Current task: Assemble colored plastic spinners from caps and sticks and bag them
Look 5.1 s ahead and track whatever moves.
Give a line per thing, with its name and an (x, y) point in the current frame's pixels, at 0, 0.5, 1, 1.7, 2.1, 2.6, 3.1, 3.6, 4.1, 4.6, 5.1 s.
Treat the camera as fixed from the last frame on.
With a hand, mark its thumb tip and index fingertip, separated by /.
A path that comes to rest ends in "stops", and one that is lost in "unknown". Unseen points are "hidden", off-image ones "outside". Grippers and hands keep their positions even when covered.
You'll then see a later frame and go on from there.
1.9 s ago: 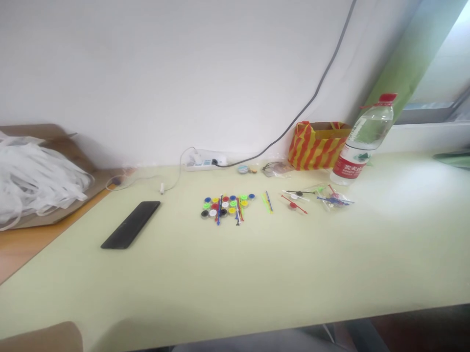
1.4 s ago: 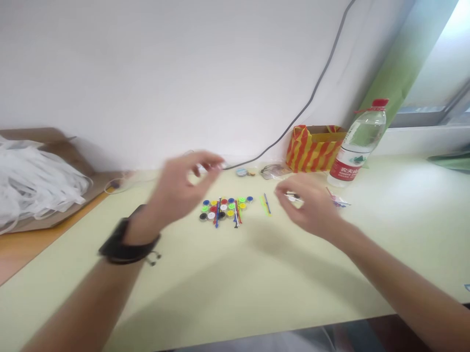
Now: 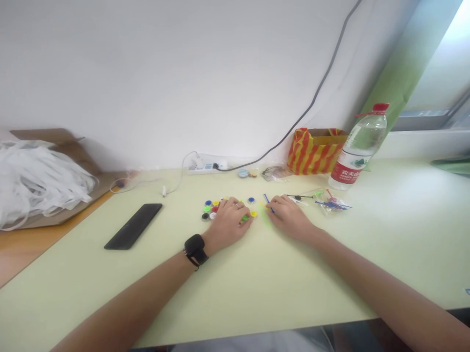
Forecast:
green plastic cap: (245, 219) (252, 224) (254, 222) (256, 221) (252, 211) (256, 216) (257, 220) (262, 220) (258, 215) stops
green plastic stick: (266, 216) (265, 216) (265, 214) (267, 222) (259, 215) (250, 218) (254, 221) (261, 227) (259, 223) (260, 217) (260, 224)
yellow plastic cap: (253, 214) (252, 204) stops
left hand: (251, 219)/(250, 221) (254, 228)/(255, 226) (262, 229)/(257, 221) (261, 229)/(260, 220) (254, 224)/(256, 208) (260, 223)/(263, 213) (261, 224)/(262, 220) (262, 226)/(262, 221) (257, 217)/(256, 210) stops
right hand: (271, 212)/(267, 213) (276, 210)/(273, 213) (266, 213)/(262, 210) (269, 218)/(265, 222) (269, 212)/(268, 216) (264, 219)/(256, 218) (264, 219)/(261, 215) (266, 212)/(262, 205) (266, 218)/(266, 189) (263, 215)/(268, 220) (264, 222)/(260, 197)

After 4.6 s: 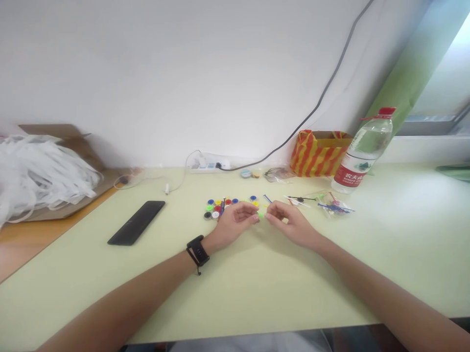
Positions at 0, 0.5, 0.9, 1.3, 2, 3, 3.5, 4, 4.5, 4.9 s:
right hand: (266, 215)/(270, 220) (267, 221)/(263, 197) (271, 211)/(289, 225) (266, 220)/(268, 218) (266, 216)/(285, 234) (268, 219)/(283, 241) (262, 218)/(263, 216) (267, 214)/(270, 230) (262, 217)/(266, 222) (265, 215)/(266, 215)

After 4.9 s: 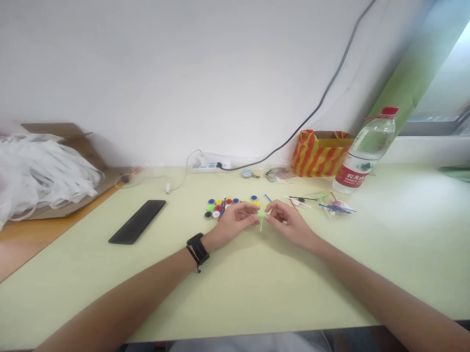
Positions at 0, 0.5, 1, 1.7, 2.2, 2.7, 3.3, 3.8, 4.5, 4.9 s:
right hand: (266, 215)/(266, 215) (275, 204)/(286, 228) (265, 221)/(260, 207) (269, 214)/(281, 235) (267, 219)/(269, 217) (266, 221)/(265, 215) (271, 207)/(278, 223) (264, 219)/(264, 213) (266, 212)/(273, 220) (265, 220)/(265, 212)

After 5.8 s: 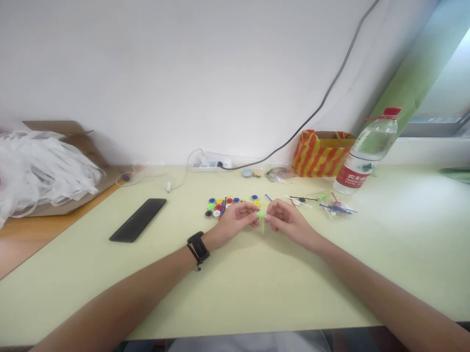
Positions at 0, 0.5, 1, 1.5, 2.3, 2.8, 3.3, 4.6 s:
green plastic cap: (261, 214) (261, 214) (259, 214) (260, 214) (257, 206) (264, 214) (263, 215) (284, 208)
green plastic stick: (263, 223) (261, 223) (261, 217) (262, 221) (259, 209) (269, 221) (265, 217) (279, 206)
yellow plastic cap: (257, 203) (257, 203) (257, 203) (257, 203) (257, 203) (257, 203) (257, 203) (259, 224)
left hand: (261, 215)/(260, 212) (262, 216)/(261, 212) (260, 215)/(260, 212) (260, 214)/(261, 211) (255, 208)/(256, 203) (264, 224)/(263, 214) (263, 225)/(263, 221) (260, 228)/(262, 227)
right hand: (265, 217)/(269, 216) (265, 219)/(267, 216) (275, 204)/(288, 232) (270, 211)/(274, 214) (279, 207)/(277, 207) (279, 206)/(278, 207) (269, 217)/(262, 216) (281, 209)/(279, 211)

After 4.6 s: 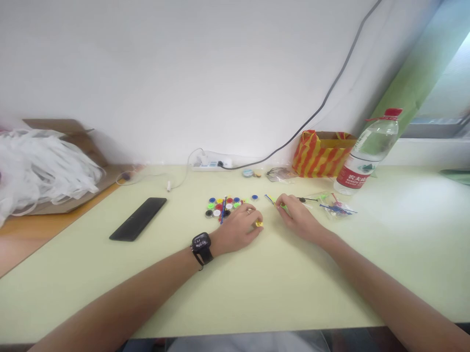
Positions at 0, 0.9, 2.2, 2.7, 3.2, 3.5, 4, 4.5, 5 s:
green plastic cap: (284, 207) hidden (294, 202) stops
green plastic stick: (279, 205) hidden (298, 206) (298, 206) (298, 206) (298, 206) hidden hidden hidden
yellow plastic cap: (258, 224) (262, 229) (258, 214) (258, 216) (258, 219) (260, 222) (263, 220) (260, 212) (260, 213)
yellow plastic stick: hidden (263, 203) (250, 218) (250, 219) (252, 220) (254, 223) (259, 229) (261, 221) (261, 217)
left hand: (260, 227)/(262, 226) (263, 232)/(270, 234) (263, 221)/(264, 213) (263, 223)/(264, 214) (263, 224)/(264, 218) (263, 225)/(264, 224) (265, 226)/(268, 219) (259, 217)/(258, 210) (259, 215)/(256, 210)
right hand: (281, 209)/(279, 211) (274, 210)/(270, 209) (269, 217)/(264, 213) (269, 218)/(266, 216) (269, 216)/(265, 215) (268, 218)/(265, 217) (269, 210)/(268, 208) (272, 212)/(269, 191) (272, 208)/(267, 207)

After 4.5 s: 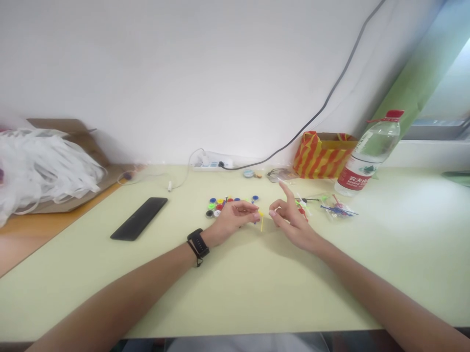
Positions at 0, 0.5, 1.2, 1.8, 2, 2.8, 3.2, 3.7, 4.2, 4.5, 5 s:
yellow plastic cap: (261, 213) (260, 214) (262, 215) (261, 213) (260, 212) (262, 213) (257, 208) (256, 208) (259, 211) (261, 214) (271, 217)
yellow plastic stick: (261, 222) (261, 218) (264, 221) (262, 217) (261, 215) (263, 216) (257, 211) (257, 211) (259, 222) (264, 224) (268, 218)
blue plastic stick: (253, 205) (253, 205) (253, 205) (253, 205) (253, 205) (253, 205) (253, 205) (253, 205) (253, 210) (254, 213) (254, 218)
left hand: (259, 217)/(258, 211) (259, 216)/(257, 211) (261, 222)/(259, 213) (260, 217)/(257, 210) (260, 216)/(257, 209) (260, 216)/(259, 210) (256, 204)/(258, 206) (255, 206)/(254, 204) (260, 216)/(260, 205) (260, 221)/(265, 211) (260, 225)/(265, 227)
right hand: (273, 213)/(270, 192) (273, 209)/(267, 207) (267, 218)/(269, 214) (268, 214)/(266, 201) (281, 201)/(297, 225) (269, 214)/(270, 211) (271, 210)/(273, 213) (271, 209)/(274, 213) (271, 209)/(274, 214) (271, 208)/(273, 212) (266, 217)/(267, 222)

